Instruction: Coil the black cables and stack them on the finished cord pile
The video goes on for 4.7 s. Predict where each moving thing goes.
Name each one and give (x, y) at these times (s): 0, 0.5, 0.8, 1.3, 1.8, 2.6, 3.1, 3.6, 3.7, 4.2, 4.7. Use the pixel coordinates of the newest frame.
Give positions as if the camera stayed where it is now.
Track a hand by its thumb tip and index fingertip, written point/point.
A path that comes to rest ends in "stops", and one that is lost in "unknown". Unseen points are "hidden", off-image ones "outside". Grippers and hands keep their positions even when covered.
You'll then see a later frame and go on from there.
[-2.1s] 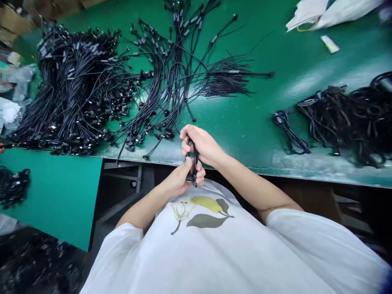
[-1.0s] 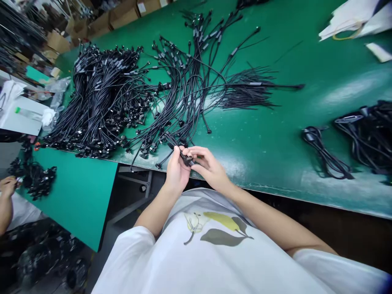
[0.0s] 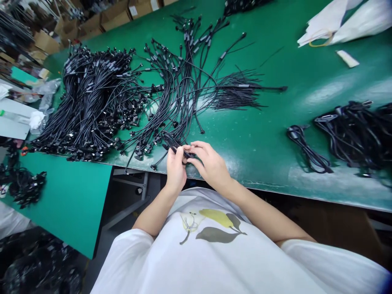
black cable: (178, 149) (183, 148) (186, 153) (186, 157) (198, 164) (184, 154) (179, 153) (188, 156) (188, 155) (196, 162) (201, 160)
left hand: (182, 145)/(182, 148) (189, 148)/(190, 148) (194, 151)/(193, 151) (191, 151)/(194, 156) (203, 170)/(206, 173) (181, 148)/(185, 152) (177, 153)/(184, 152) (189, 159)/(193, 162) (188, 159)/(192, 162) (202, 169)/(203, 172) (204, 162)/(208, 168)
right hand: (190, 158)/(188, 151) (193, 166)/(188, 161) (195, 172)/(190, 168) (196, 175)/(188, 170) (191, 149)/(191, 145) (188, 172)/(182, 158) (188, 172)/(181, 162) (193, 153)/(200, 162) (192, 153)/(199, 162) (197, 155)/(198, 141) (200, 138)/(200, 136)

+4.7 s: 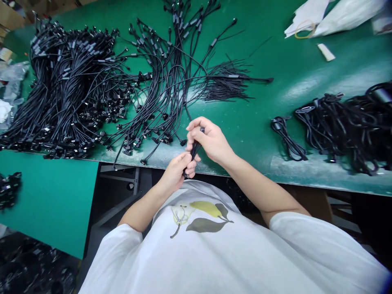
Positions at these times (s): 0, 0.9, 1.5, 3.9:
black cable: (193, 153) (190, 147) (187, 145) (187, 144)
left hand: (195, 154)/(199, 160) (189, 152)/(189, 160) (188, 148)/(189, 155) unknown
right hand: (192, 129)/(192, 128) (239, 97)/(233, 100) (248, 98)/(249, 100) (190, 148)/(189, 150)

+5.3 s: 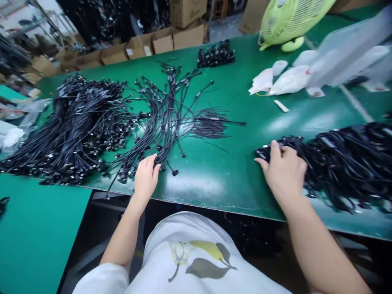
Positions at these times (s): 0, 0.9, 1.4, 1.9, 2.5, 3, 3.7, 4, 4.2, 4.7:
black cable: (269, 154) (146, 120) (126, 94) (138, 152) (150, 156) (161, 174) (155, 171) (156, 179) (169, 182) (172, 186)
left hand: (159, 166)/(158, 157) (145, 154)/(138, 138) (90, 141)/(95, 140) (99, 177)/(102, 182) (118, 178)/(126, 177) (158, 178)/(165, 174) (143, 173)/(154, 179) (163, 186)/(166, 189) (168, 187)/(172, 199) (174, 188)/(179, 193)
right hand: (257, 160)/(274, 145) (160, 106)/(158, 106) (173, 50)/(176, 47) (183, 138)/(193, 142) (176, 146)/(179, 142) (167, 189)/(175, 188) (160, 163)/(169, 169) (153, 173)/(158, 173) (158, 165)/(167, 163) (163, 155)/(167, 160)

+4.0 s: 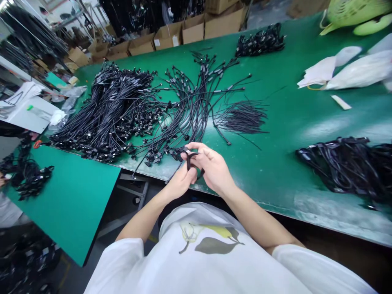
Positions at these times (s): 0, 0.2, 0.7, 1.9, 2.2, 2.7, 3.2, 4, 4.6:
black cable: (190, 162) (203, 167) (209, 170) (227, 157) (232, 159) (203, 163) (197, 178) (192, 177) (205, 172)
black twist tie: (252, 141) (252, 141) (252, 141) (253, 145) (236, 161) hidden hidden hidden hidden
left hand: (197, 169)/(196, 174) (200, 171)/(200, 184) (210, 172)/(212, 179) (216, 164)/(213, 173) (226, 163)/(223, 164) (208, 166)/(214, 167) (210, 172)/(204, 175) (198, 162)/(196, 172) (199, 172)/(206, 177)
right hand: (195, 152)/(194, 156) (197, 147)/(204, 148) (204, 137)/(203, 145) (262, 146)/(265, 147) (237, 162)/(239, 164) (214, 173)/(207, 169) (212, 174)/(209, 170) (205, 171)/(202, 175) (203, 171)/(203, 179)

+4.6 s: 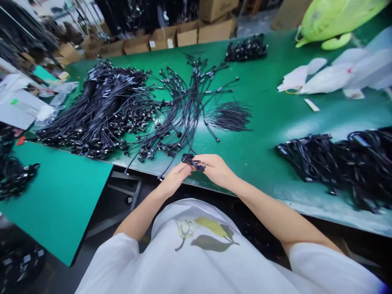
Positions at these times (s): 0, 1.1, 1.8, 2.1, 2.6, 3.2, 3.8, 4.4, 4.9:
black cable: (194, 163) (221, 155) (300, 148) (300, 148) hidden hidden hidden hidden hidden
black cable: hidden hidden hidden hidden (174, 114) (141, 84) (169, 116) (171, 128) (180, 154)
left hand: (189, 165)/(196, 171) (210, 163)/(212, 169) (192, 153)/(196, 153) (177, 149)/(177, 144) (165, 135)/(169, 136) (134, 146)/(139, 148) (131, 148)/(132, 151) (134, 144)/(144, 143) (178, 159)/(186, 158)
right hand: (192, 164)/(193, 172) (208, 159)/(199, 157) (247, 143)/(246, 139) (203, 118)/(198, 118) (188, 92)/(180, 93) (194, 87)/(195, 88) (222, 129)/(227, 129) (206, 131)/(204, 131) (188, 161)/(192, 166)

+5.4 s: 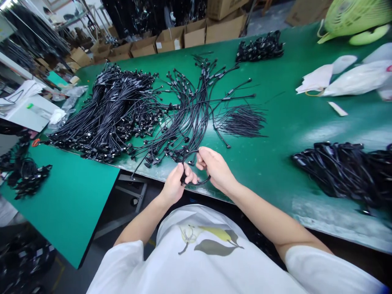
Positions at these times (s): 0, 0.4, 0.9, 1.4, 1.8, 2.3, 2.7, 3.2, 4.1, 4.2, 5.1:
black cable: (191, 167) (197, 177) (204, 180) (211, 183) (207, 192) (211, 189) (215, 186) (207, 159) (200, 170) (203, 173) (196, 169)
left hand: (183, 163)/(189, 176) (196, 178)/(200, 179) (214, 194)/(216, 183) (209, 189)/(211, 194) (207, 194)/(203, 197) (214, 187)/(209, 196) (216, 187)/(212, 195) (208, 165)/(205, 172) (204, 173)/(210, 166) (205, 175)/(211, 170) unknown
right hand: (200, 146)/(203, 160) (201, 152)/(201, 158) (195, 160)/(198, 161) (209, 161)/(212, 159) (208, 200)/(215, 192) (212, 190)/(220, 188) (218, 189)/(221, 187) (257, 123)/(258, 123) (210, 180)/(206, 176) (208, 181)/(206, 178) (202, 165)/(204, 173)

